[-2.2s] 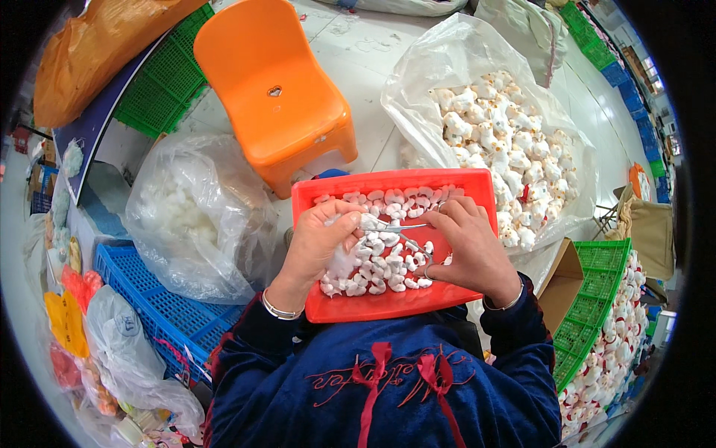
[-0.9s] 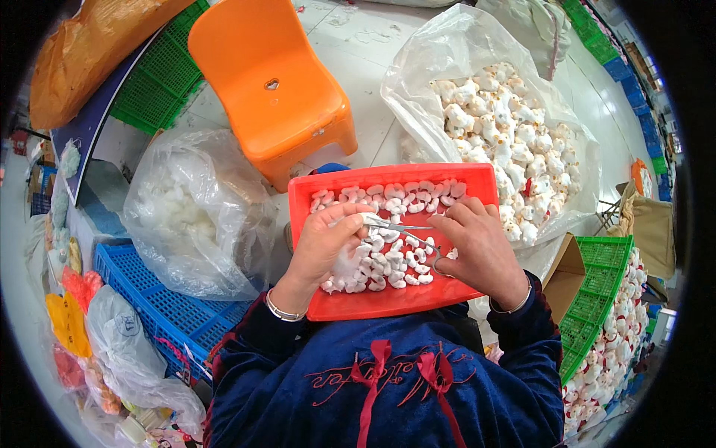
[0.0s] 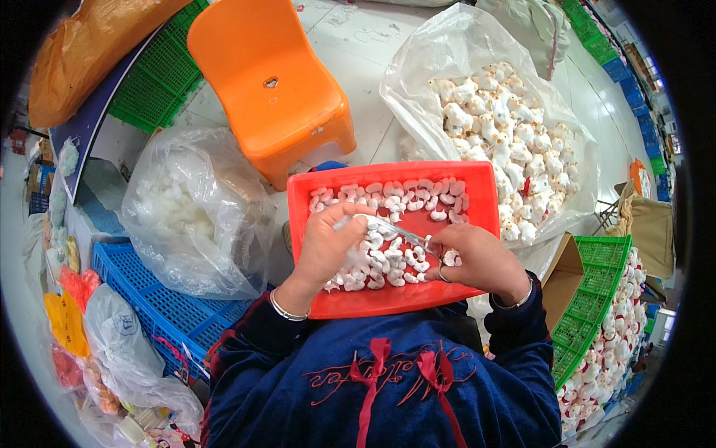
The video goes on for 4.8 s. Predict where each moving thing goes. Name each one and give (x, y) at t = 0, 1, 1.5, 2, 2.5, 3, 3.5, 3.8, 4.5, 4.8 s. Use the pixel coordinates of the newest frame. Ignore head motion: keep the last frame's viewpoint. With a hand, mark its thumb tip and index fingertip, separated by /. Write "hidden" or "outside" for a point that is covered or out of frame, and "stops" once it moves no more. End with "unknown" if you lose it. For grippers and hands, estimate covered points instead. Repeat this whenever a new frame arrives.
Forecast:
metal forceps: (405, 234) (434, 230) (438, 235) (410, 260) (410, 258) (413, 256) (413, 259) (416, 263) (442, 240) (436, 246)
wad of white stuffing: (354, 258) (384, 264) (380, 283) (370, 278) (372, 277) (371, 276) (366, 274) (367, 278) (382, 274) (381, 273)
small white fabric piece: (367, 221) (412, 256) (404, 253) (389, 223) (389, 222) (392, 225) (389, 235) (392, 236) (410, 266) (409, 266)
left hand: (365, 226)/(373, 219) (408, 262)/(408, 258) (401, 252)/(406, 250) (390, 233)/(392, 221) (391, 234)/(400, 221) (392, 236)/(399, 223) (387, 232)/(391, 231) (390, 240)/(395, 238) (408, 268)/(410, 261) (403, 267)/(405, 260)
right hand: (428, 272)/(433, 249) (413, 260)/(413, 251) (413, 265)/(415, 254) (409, 302)/(423, 289) (409, 299)/(419, 285) (412, 291)/(422, 275) (423, 295)/(429, 270) (425, 296)/(428, 273) (415, 273)/(418, 259) (415, 275)/(417, 262)

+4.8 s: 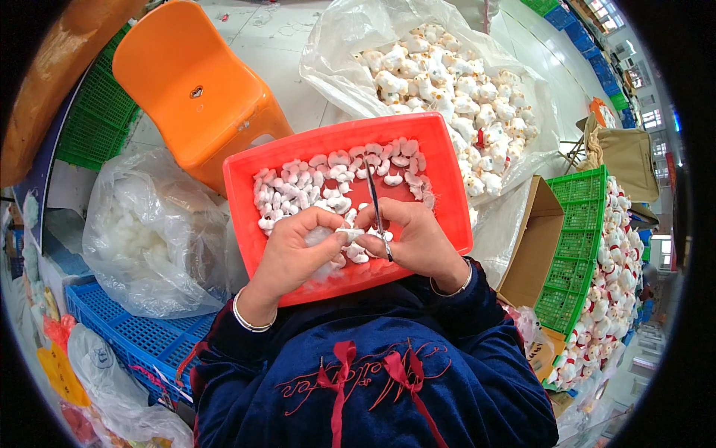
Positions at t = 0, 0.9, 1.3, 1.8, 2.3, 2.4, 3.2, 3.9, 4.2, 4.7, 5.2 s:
metal forceps: (375, 205) (387, 183) (443, 165) (425, 176) (425, 148) (425, 140) (398, 171) (369, 204) (359, 212) stops
wad of white stuffing: (321, 249) (309, 234) (277, 254) hidden hidden hidden hidden (295, 223) (294, 258) (300, 256) (302, 249)
small white fabric piece: (350, 234) (337, 225) hidden hidden hidden hidden hidden hidden hidden hidden hidden
left hand: (344, 237)/(345, 229) (334, 229)/(334, 221) (288, 208)/(293, 198) (289, 209)/(296, 201) (291, 210)/(296, 203) (290, 208)/(295, 201) (294, 207)/(300, 203) (314, 214)/(314, 195) (305, 207)/(313, 203) (311, 206)/(316, 209) (308, 200)/(314, 197)
right hand: (358, 243)/(357, 228) (366, 231)/(369, 214) (448, 204)/(454, 178) (462, 194)/(459, 176) (438, 164)/(434, 160) (461, 151)/(461, 145) (456, 139)/(459, 138) (410, 225)/(402, 207) (401, 233)/(393, 210) (396, 246)/(386, 218) (396, 246)/(390, 218)

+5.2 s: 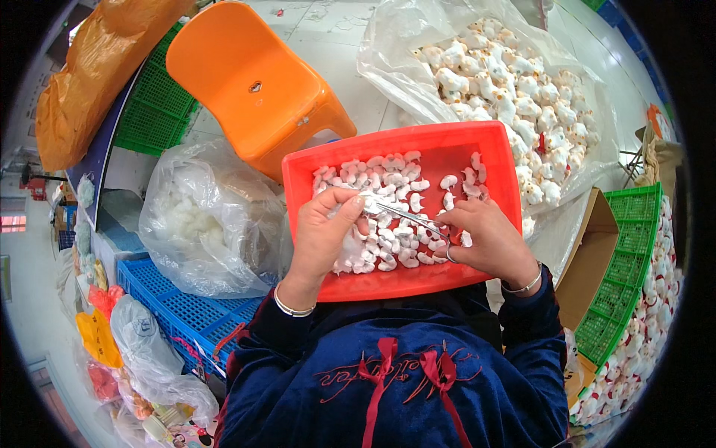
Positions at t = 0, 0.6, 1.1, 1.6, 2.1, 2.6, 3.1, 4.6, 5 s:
metal forceps: (411, 218) (411, 222) (410, 227) (412, 235) (419, 240) (417, 237) (421, 239) (426, 233) (422, 230)
wad of white stuffing: (350, 249) (351, 255) (350, 255) (340, 259) (336, 260) (337, 260) (338, 261) (339, 258) (345, 254)
small white fabric piece: (369, 205) (374, 210) (373, 210) (375, 222) (380, 230) (377, 225) (381, 229) (381, 226) (380, 208)
left hand: (359, 201)/(367, 198) (366, 207)/(371, 205) (363, 206)/(369, 206) (360, 216)/(366, 215) (365, 229)/(370, 221) (374, 227)/(377, 225) (376, 233)/(381, 229) (380, 218)/(378, 227) (373, 207)/(374, 204)
right hand: (444, 253)/(441, 224) (435, 256)/(433, 232) (425, 269)/(438, 245) (432, 282)/(428, 238) (433, 280)/(433, 250) (435, 272)/(442, 248) (443, 272)/(449, 248) (464, 252)/(465, 230) (442, 284)/(456, 255)

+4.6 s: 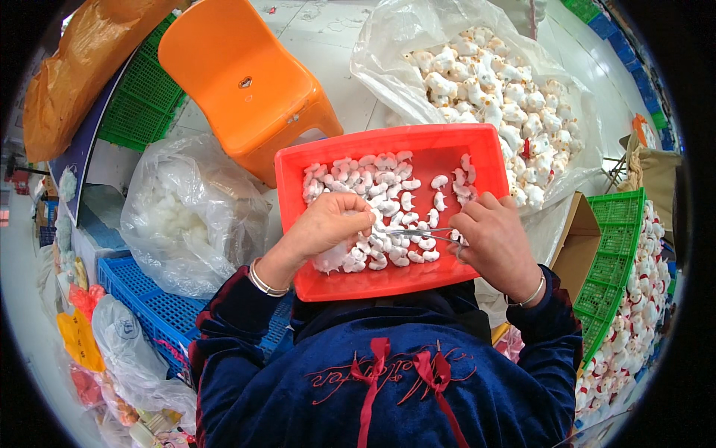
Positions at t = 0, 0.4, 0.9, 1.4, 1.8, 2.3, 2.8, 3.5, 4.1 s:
metal forceps: (418, 232) (414, 229) (403, 234) (403, 232) (400, 231) (408, 237) (412, 237) (413, 244) (417, 249)
wad of white stuffing: (331, 256) (338, 252) (340, 251) (341, 251) (345, 251) (338, 258) (336, 259) (331, 264) (333, 266)
small white fabric piece: (374, 224) (374, 207) (369, 207) (369, 206) (370, 206) (373, 217) (373, 220) (374, 232) (379, 241)
left hand: (374, 216)/(370, 226) (367, 205)/(368, 202) (362, 201)/(369, 204) (362, 201)/(370, 203) (359, 201)/(370, 204) (362, 210)/(371, 218) (362, 215)/(369, 219) (364, 229)/(368, 231) (368, 241)/(365, 241)
right hand: (455, 251)/(457, 229) (435, 282)/(448, 253) (423, 276)/(435, 251) (420, 271)/(434, 252) (407, 269)/(416, 248) (420, 279)/(423, 252) (425, 278)/(427, 252) (432, 289)/(422, 249) (438, 290)/(428, 255)

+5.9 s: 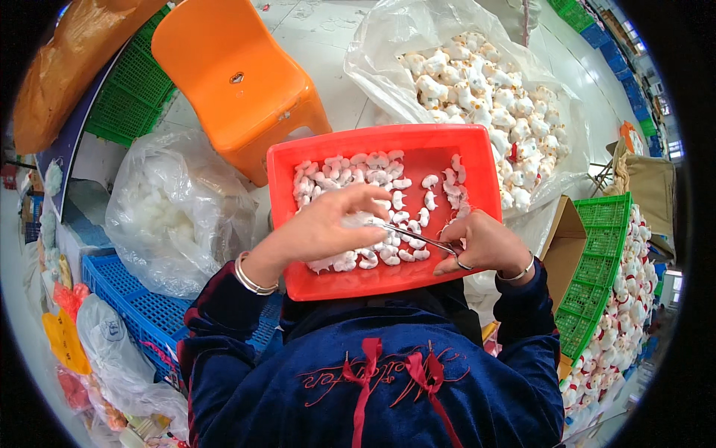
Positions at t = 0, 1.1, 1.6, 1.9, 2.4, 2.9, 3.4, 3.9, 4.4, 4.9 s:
metal forceps: (420, 237) (408, 234) (399, 223) (399, 227) (393, 230) (384, 236) (410, 240) (419, 220) (412, 223) (414, 231)
wad of white stuffing: (330, 258) (336, 253) (341, 250) (344, 251) (346, 246) (337, 229) (368, 216) (383, 205) (379, 208) (382, 215)
small white fabric piece: (378, 222) (365, 206) (364, 203) (367, 203) (365, 194) (326, 168) (327, 164) (367, 195) (364, 200) (374, 202)
left hand: (377, 230)/(384, 211) (363, 212)/(369, 207) (366, 211)/(364, 206) (369, 211)/(368, 209) (363, 200)/(370, 193) (322, 169)/(334, 170) (318, 166)/(329, 166) (366, 198)/(368, 201) (363, 203)/(365, 209) (372, 206)/(373, 211)
right hand: (438, 274)/(452, 253) (429, 276)/(429, 243) (419, 268)/(424, 241) (407, 270)/(416, 249) (390, 274)/(398, 257) (402, 281)/(403, 231) (423, 275)/(421, 247) (444, 250)/(437, 226) (438, 254)/(433, 230) (432, 267)/(434, 237)

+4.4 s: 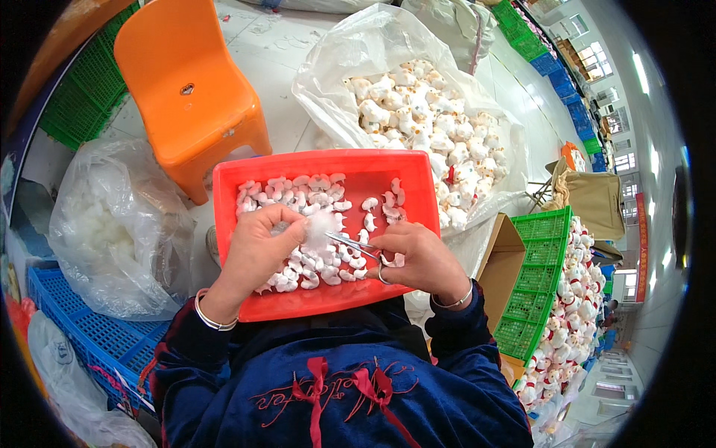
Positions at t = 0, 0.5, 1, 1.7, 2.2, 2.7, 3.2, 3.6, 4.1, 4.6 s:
metal forceps: (352, 244) (354, 251) (355, 249) (365, 235) (353, 237) (349, 238) (342, 242) (342, 235) stops
small white fabric piece: (305, 222) (316, 224) (309, 224) (288, 223) (307, 222) (309, 219) (307, 228) (304, 222) (304, 222) (308, 217)
left hand: (305, 225)/(306, 231) (314, 228)/(315, 233) (310, 228)/(313, 229) (294, 224)/(289, 222) (302, 221)/(305, 219) (305, 220)/(308, 220) (310, 230)/(308, 231) (302, 222)/(302, 219) (303, 221)/(302, 222) (304, 219)/(307, 219)
right hand: (379, 273)/(373, 250) (373, 285)/(374, 257) (375, 280)/(374, 253) (391, 274)/(386, 231) (383, 265)/(378, 240) (383, 269)/(377, 245) (369, 271)/(367, 244) (378, 263)/(374, 230) (378, 264)/(371, 238) (377, 264)/(373, 242)

